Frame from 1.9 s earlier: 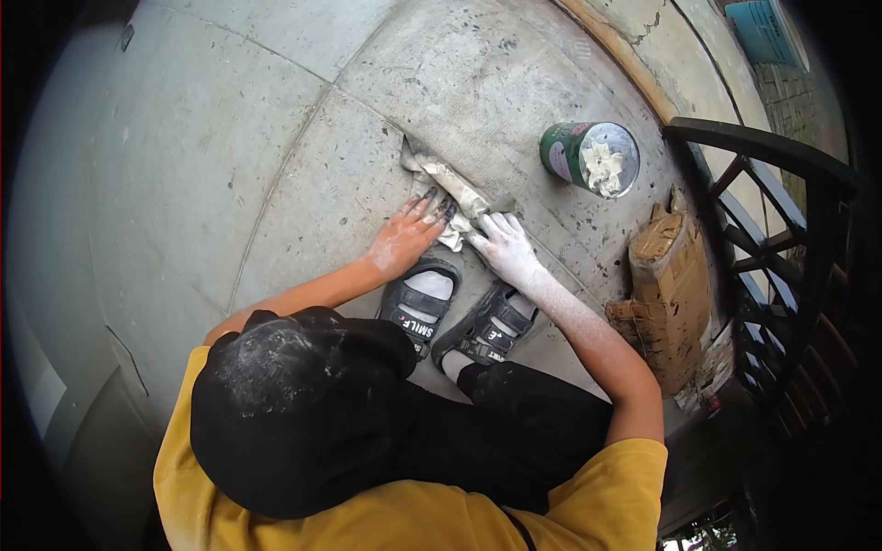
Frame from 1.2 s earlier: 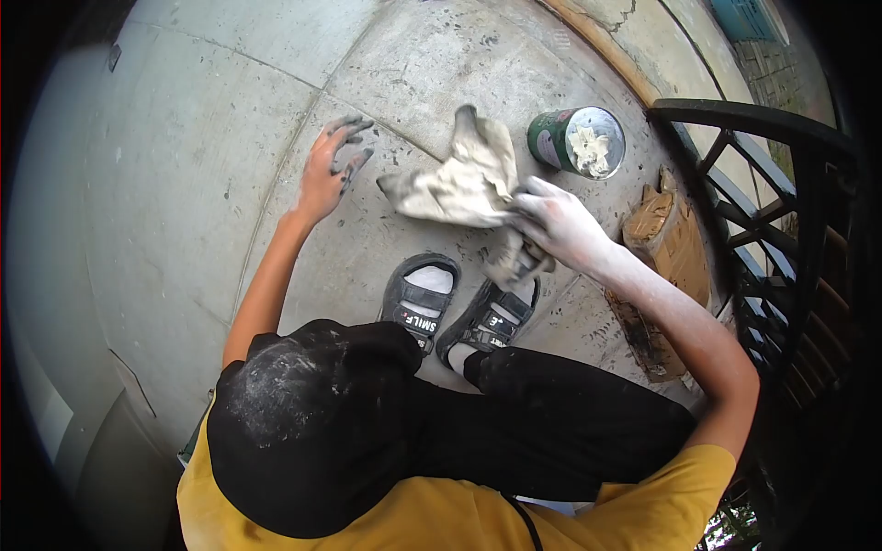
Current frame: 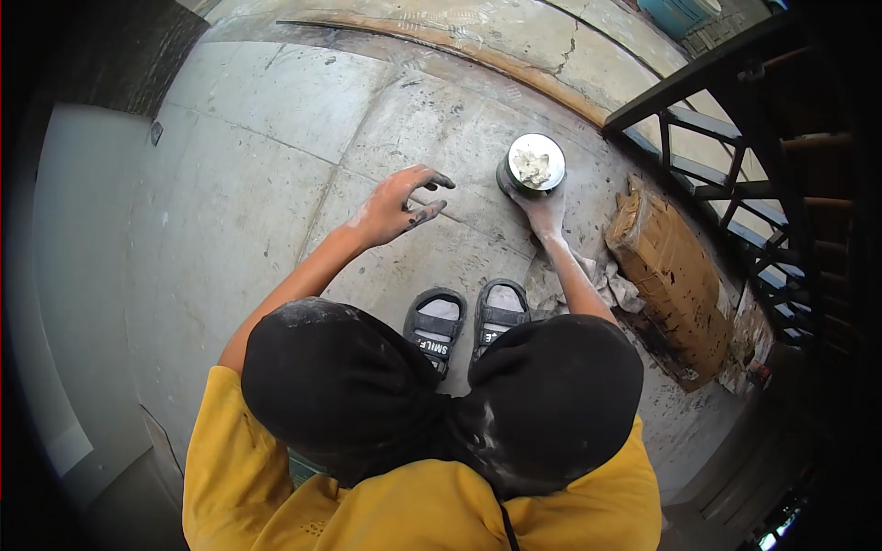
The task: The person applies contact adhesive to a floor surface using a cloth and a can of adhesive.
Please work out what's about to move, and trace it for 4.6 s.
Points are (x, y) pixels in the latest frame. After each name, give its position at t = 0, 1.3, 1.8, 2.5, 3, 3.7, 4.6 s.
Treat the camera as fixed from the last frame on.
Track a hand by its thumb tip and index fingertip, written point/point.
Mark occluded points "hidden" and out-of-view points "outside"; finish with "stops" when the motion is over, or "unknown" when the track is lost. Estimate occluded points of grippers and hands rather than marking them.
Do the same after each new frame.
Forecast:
green metal adhesive can: (532, 168) (426, 192) (360, 76) (354, 66) (359, 69) (356, 70) (374, 68)
stained off-white cloth: (590, 285) (590, 285) (590, 285) (590, 285) (590, 285) (590, 285) (576, 271)
left hand: (439, 206)/(445, 184) (444, 230)/(399, 166) (364, 108)/(345, 51) (360, 84)/(373, 48) (366, 89)/(388, 54) (360, 84)/(390, 56) (382, 87)/(378, 46)
right hand: (508, 188)/(552, 160) (429, 228)/(449, 172) (523, 240)/(541, 204) (539, 272)/(548, 249) (542, 273)/(546, 250) (542, 271)/(547, 250) (545, 263)/(548, 252)

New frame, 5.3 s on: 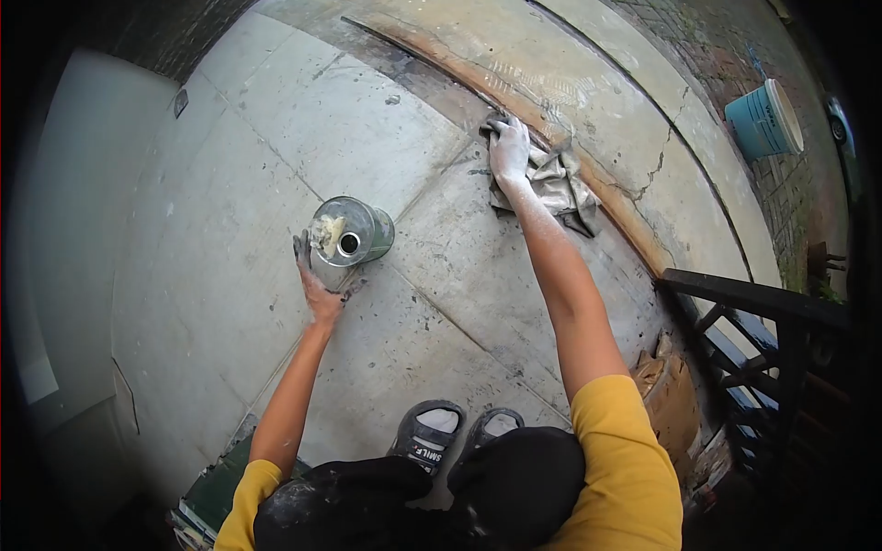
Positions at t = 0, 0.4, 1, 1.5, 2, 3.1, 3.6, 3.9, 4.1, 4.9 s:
stained off-white cloth: (546, 179) (533, 183) (541, 207) (545, 199) (532, 169) (524, 187) (513, 174) (514, 171) (529, 193) (525, 188)
left hand: (362, 275)/(299, 240) (351, 300)/(319, 273) (351, 298)/(327, 272) stops
right hand: (491, 134)/(490, 126) (477, 199)/(475, 174) (484, 237)/(491, 198) (495, 200)/(490, 191) (478, 163)/(480, 161) (479, 183)/(480, 179) (474, 167)/(474, 161) (475, 149)/(476, 144) (482, 184)/(483, 179) (479, 170)/(477, 163)

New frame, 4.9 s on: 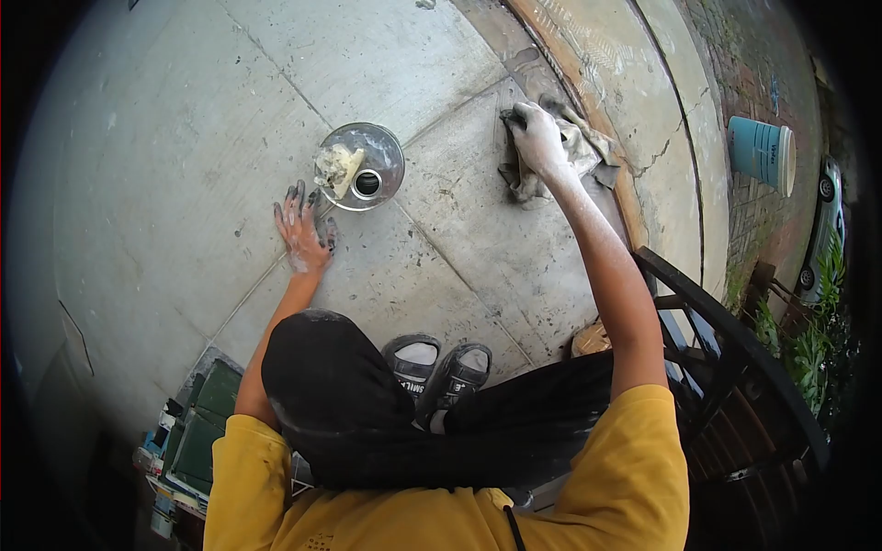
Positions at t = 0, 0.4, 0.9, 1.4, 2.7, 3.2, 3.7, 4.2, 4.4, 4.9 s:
stained off-white cloth: (561, 152) (560, 151) (554, 146) (550, 144) (546, 162) (539, 153) (543, 144) (526, 169) (530, 147) (521, 170)
right hand: (512, 113)/(510, 103) (514, 112)/(513, 103) (512, 99)/(514, 92) (510, 92)/(516, 87) (504, 110)/(514, 112) (506, 104)/(518, 106) (508, 159)/(515, 128) (486, 154)/(498, 126) (492, 128)/(502, 112) (487, 182)/(504, 141)

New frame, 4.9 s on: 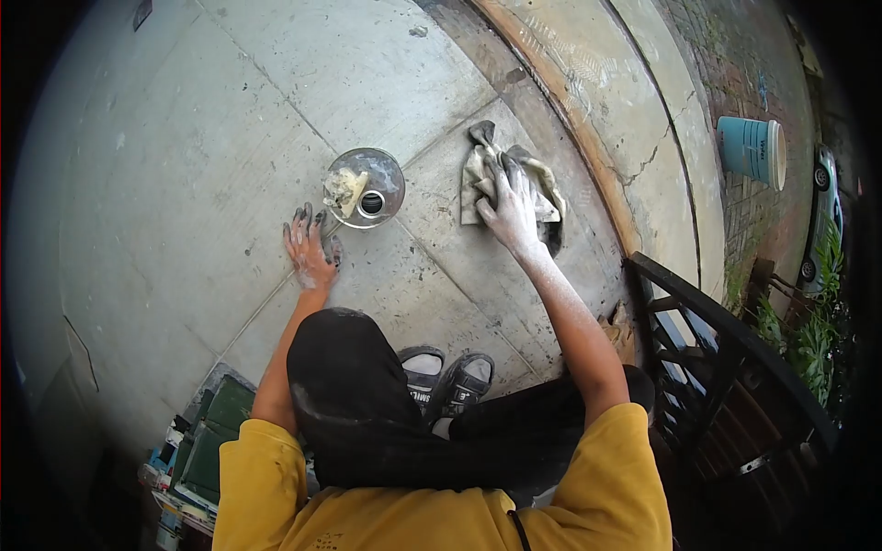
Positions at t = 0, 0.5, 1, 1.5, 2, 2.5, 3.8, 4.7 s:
stained off-white cloth: (513, 186) (507, 217) (504, 218) (519, 120) (519, 124) (524, 255) (540, 254) (553, 246)
right hand: (481, 199)/(495, 159) (475, 195)/(479, 162) (471, 211)/(473, 182) (476, 96)/(478, 80) (474, 98)/(486, 91) (490, 237)/(497, 209) (512, 232)/(524, 204) (532, 225)/(533, 215)

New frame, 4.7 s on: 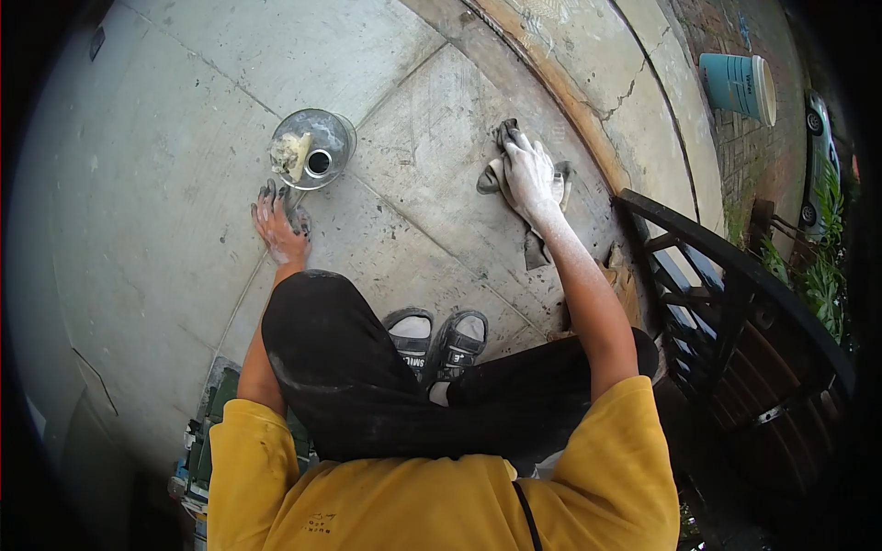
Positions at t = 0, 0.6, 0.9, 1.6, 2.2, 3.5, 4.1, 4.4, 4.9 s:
stained off-white cloth: (528, 186) (522, 196) (511, 182) (469, 91) (452, 154) (515, 125) (541, 261) (535, 274) (522, 268)
left hand: (298, 211)/(280, 195) (297, 211)/(279, 194) (298, 210)/(279, 195) (300, 210)/(279, 195) (299, 211)/(279, 197) (300, 210)/(279, 196) (301, 209)/(279, 192) (310, 217)/(290, 199) (342, 262)/(330, 244)
right hand: (501, 166)/(502, 156) (490, 175)/(489, 164) (484, 179)/(502, 144) (425, 91)/(438, 82) (416, 163)/(424, 151) (486, 114)/(499, 110) (523, 264)/(536, 251) (518, 280)/(530, 268) (558, 283)/(575, 273)

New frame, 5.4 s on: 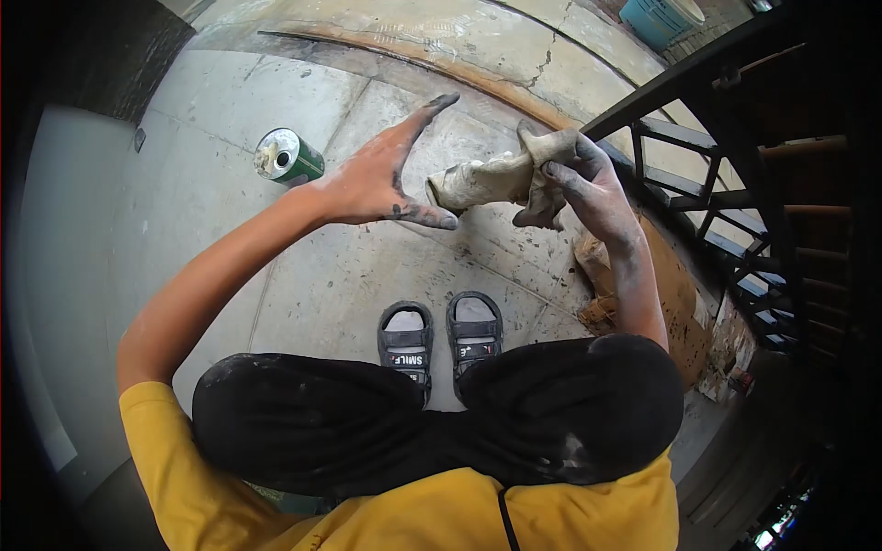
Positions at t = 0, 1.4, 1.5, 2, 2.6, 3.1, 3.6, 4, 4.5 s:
stained off-white cloth: (506, 178) (471, 166) (478, 169) (464, 160) (487, 114) (440, 223) (429, 220) (439, 233) (464, 276)
left hand: (444, 216)/(442, 117) (439, 200)/(441, 90) (470, 192)/(477, 105) (472, 163)/(477, 119) (376, 67)/(386, 46) (340, 280)/(339, 255) (405, 264)/(401, 205) (446, 238)/(436, 185) (416, 256)/(415, 233)
right hand: (550, 159)/(538, 142) (509, 160)/(474, 139) (498, 157)/(464, 132) (516, 146)/(524, 121) (579, 110)/(588, 100) (489, 268)/(491, 244) (460, 232)/(462, 216) (448, 228)/(465, 184) (462, 260)/(458, 250)

